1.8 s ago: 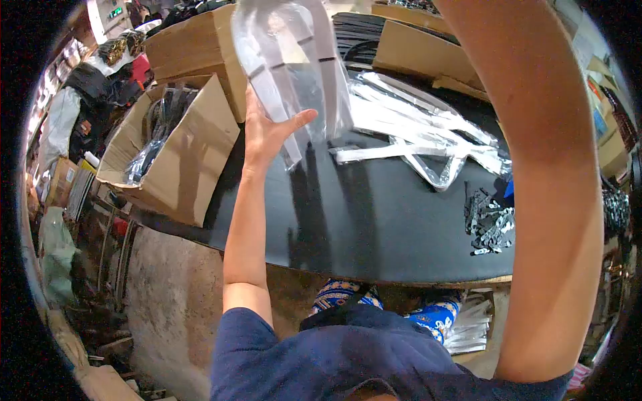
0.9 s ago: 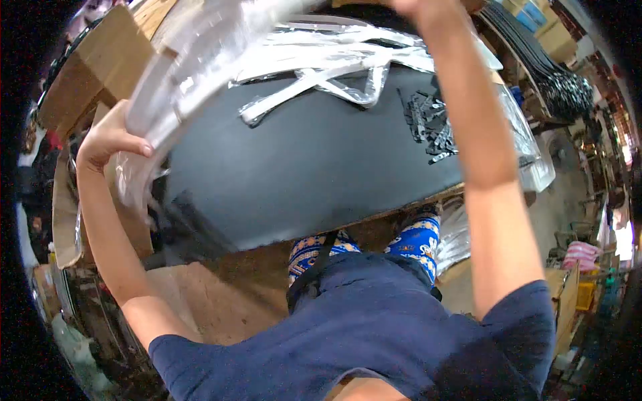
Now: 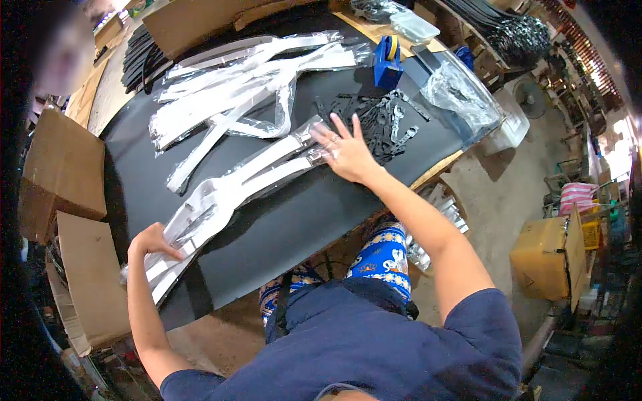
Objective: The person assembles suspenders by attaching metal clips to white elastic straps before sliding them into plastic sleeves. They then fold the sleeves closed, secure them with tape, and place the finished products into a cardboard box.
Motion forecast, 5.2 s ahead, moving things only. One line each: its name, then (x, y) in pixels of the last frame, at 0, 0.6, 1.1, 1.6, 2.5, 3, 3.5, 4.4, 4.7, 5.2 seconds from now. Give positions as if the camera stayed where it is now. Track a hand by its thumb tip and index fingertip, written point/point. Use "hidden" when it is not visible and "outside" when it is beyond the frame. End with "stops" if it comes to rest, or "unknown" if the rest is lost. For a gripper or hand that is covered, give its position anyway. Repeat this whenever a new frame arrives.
white suspenders in a plastic sleeve: hidden (236, 204) (252, 203) (301, 206) (307, 208) (308, 203) (310, 204) (298, 188) stops
left hand: (179, 259)/(166, 242) (245, 176)/(250, 164) (296, 182)/(292, 167) (362, 155)/(360, 159) (354, 156)/(349, 161) (371, 133)/(369, 129) (362, 144)/(358, 141) (366, 139)/(370, 140) (370, 144)/(373, 142) (369, 147)/(371, 138)
right hand: (322, 154)/(317, 135) (344, 136)/(347, 128) (340, 156)/(341, 150) (387, 127)/(371, 129) (360, 140)/(355, 135) (344, 151)/(343, 149) (385, 141)/(375, 137) (429, 123)/(418, 109) (418, 120)/(411, 116) (412, 146)/(417, 137)

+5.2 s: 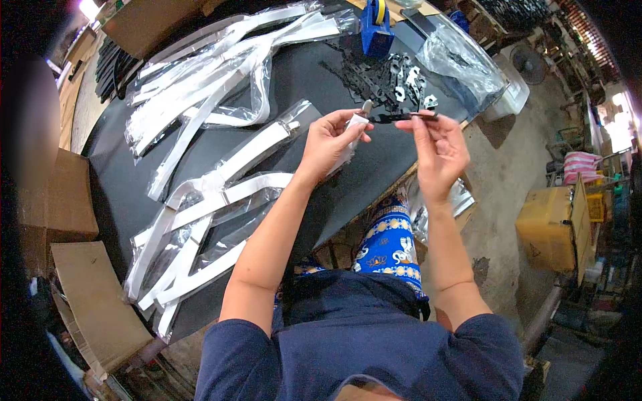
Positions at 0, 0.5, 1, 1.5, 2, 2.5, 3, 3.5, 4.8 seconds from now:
white suspenders in a plastic sleeve: (276, 181) (283, 182) (288, 182) (287, 183) (291, 184) (291, 191) (284, 201) (285, 199) (322, 212)
black plastic hang tag: (422, 116) (376, 137) (386, 138) (387, 139) (397, 138) (393, 138) (391, 139) (405, 120) (409, 124)
left hand: (363, 124)/(364, 113) (369, 126)/(371, 106) (376, 133)/(383, 117) (379, 131)/(386, 123) (384, 147)/(390, 135) (387, 132)/(376, 112) (385, 129)/(397, 129) (394, 135)/(405, 129) (392, 134)/(405, 143)
right hand: (417, 121)/(421, 110) (381, 155)/(383, 142) (388, 148)/(392, 130) (388, 151)/(394, 144) (404, 145)/(410, 138) (405, 154)/(406, 149) (397, 165)/(399, 167) (402, 151)/(409, 144) (419, 113)/(416, 133)

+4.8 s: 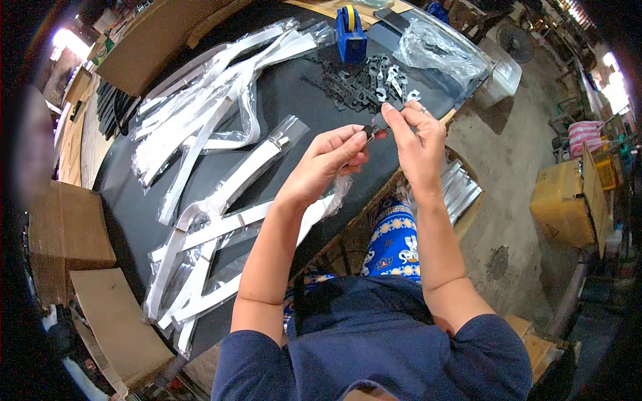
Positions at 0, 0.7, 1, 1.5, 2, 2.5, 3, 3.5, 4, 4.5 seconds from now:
white suspenders in a plastic sleeve: (309, 216) (317, 219) (318, 221) (319, 221) (320, 221) (295, 214) (301, 214) stops
black plastic hang tag: (380, 120) (384, 125) (387, 128) (392, 128) (389, 133) (407, 142) (407, 156) (410, 160) (406, 157) (405, 163)
left hand: (363, 132)/(380, 139) (363, 130)/(380, 145) (367, 132)/(386, 146) (371, 136)/(377, 149) (373, 142)/(377, 158) (388, 157)/(385, 146) (391, 165)/(391, 153) (391, 169)/(393, 156) (392, 166)/(394, 151) (399, 176)/(399, 161)
right hand: (387, 108)/(389, 127) (380, 145)/(382, 137) (373, 150)/(376, 124) (388, 139)/(386, 128) (394, 120)/(383, 133) (406, 148)/(407, 126) (413, 160)/(412, 148) (416, 162)/(412, 152) (418, 159)/(413, 153) (422, 162)/(418, 157)

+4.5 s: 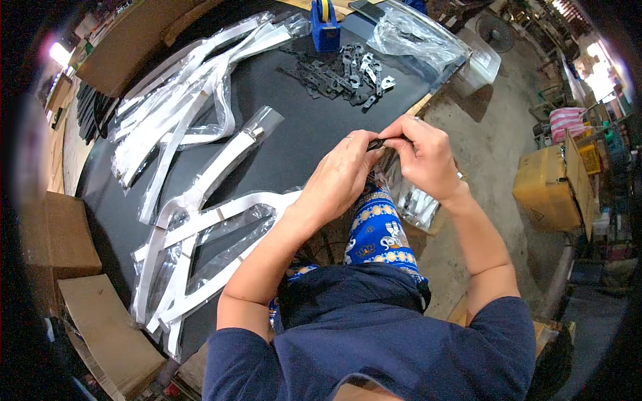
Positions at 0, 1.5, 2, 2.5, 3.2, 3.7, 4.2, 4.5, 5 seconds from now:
white suspenders in a plastic sleeve: (278, 202) (279, 201) (273, 206) (278, 202) (269, 207) (251, 210) (283, 230) (293, 219) (267, 226)
black plastic hang tag: (379, 143) (383, 167) (394, 183) (388, 183) (394, 192) (374, 139) (380, 124) (387, 120) (362, 96)
left hand: (373, 158)/(372, 142) (376, 178)/(379, 162) (378, 195)/(390, 185) (372, 189)/(379, 176) (367, 205)/(377, 186) (358, 180)/(342, 141) (359, 171)/(341, 160) (378, 140)/(372, 129) (400, 80)/(381, 43)
right hand: (396, 142)/(391, 137) (403, 176)/(402, 163) (408, 200)/(408, 190) (407, 195)/(403, 180) (393, 195)/(391, 180) (404, 134)/(394, 127) (384, 118)/(385, 112) (388, 106)/(383, 110) (285, 189)/(284, 174)

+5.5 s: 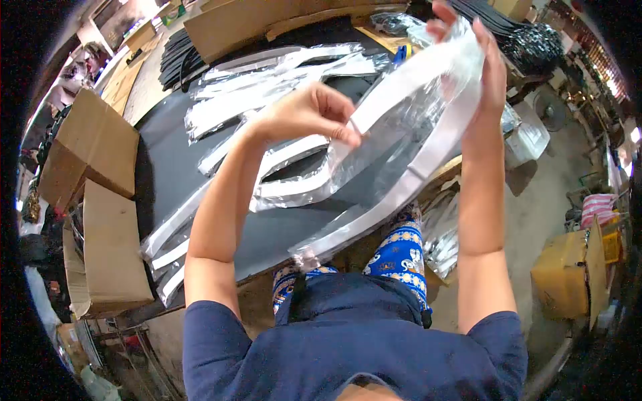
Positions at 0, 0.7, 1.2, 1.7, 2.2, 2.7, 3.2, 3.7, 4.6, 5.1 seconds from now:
white suspenders in a plastic sleeve: (456, 55) (477, 131) (476, 133) (531, 156) (514, 205) (491, 218) (459, 232) (466, 240) stops
left hand: (357, 143)/(358, 135) (522, 86)/(515, 71) (510, 141)/(514, 109) (541, 135)/(530, 124) (519, 174)/(511, 167) (425, 192)/(441, 176) (417, 191)/(434, 179) (417, 190)/(435, 180) (428, 186)/(441, 179) (332, 118)/(334, 99)
right hand: (482, 25)/(444, 9) (497, 41)/(467, 31) (506, 66)/(479, 63) (501, 171)/(499, 139) (509, 200)/(509, 192) (483, 217)/(483, 215) (450, 222)/(452, 225) (444, 235)/(455, 226) (418, 219)/(415, 219) (417, 260)/(418, 257)

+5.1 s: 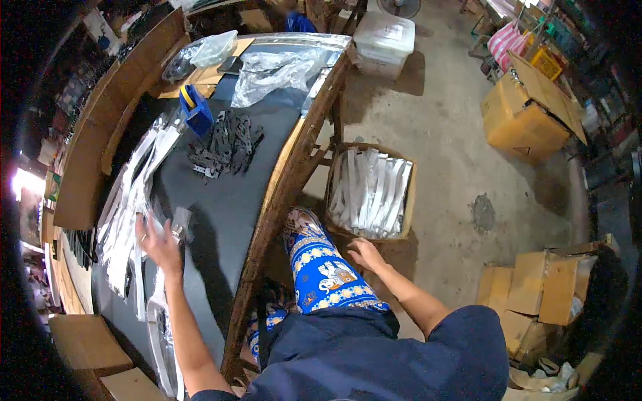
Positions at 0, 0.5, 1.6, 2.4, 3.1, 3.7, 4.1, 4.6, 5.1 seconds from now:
white suspenders in a plastic sleeve: hidden hidden (186, 307) (200, 296) (196, 288) (193, 290) (196, 284) (197, 286) (182, 291)
left hand: (164, 223)/(150, 210) (174, 263)/(159, 253) (177, 264)/(184, 267) (197, 245)/(202, 245) (174, 213)/(188, 206) (187, 225)/(187, 222) (203, 232)/(202, 203) (199, 224)/(204, 222) (197, 215)/(207, 216)
right hand: (349, 252)/(349, 247) (290, 229)/(285, 221) (172, 204)/(172, 205) (191, 204)/(191, 195) (196, 242)/(193, 238) (211, 225)/(210, 212) (200, 208)/(203, 207) (193, 209)/(198, 211) (207, 211)/(204, 188)

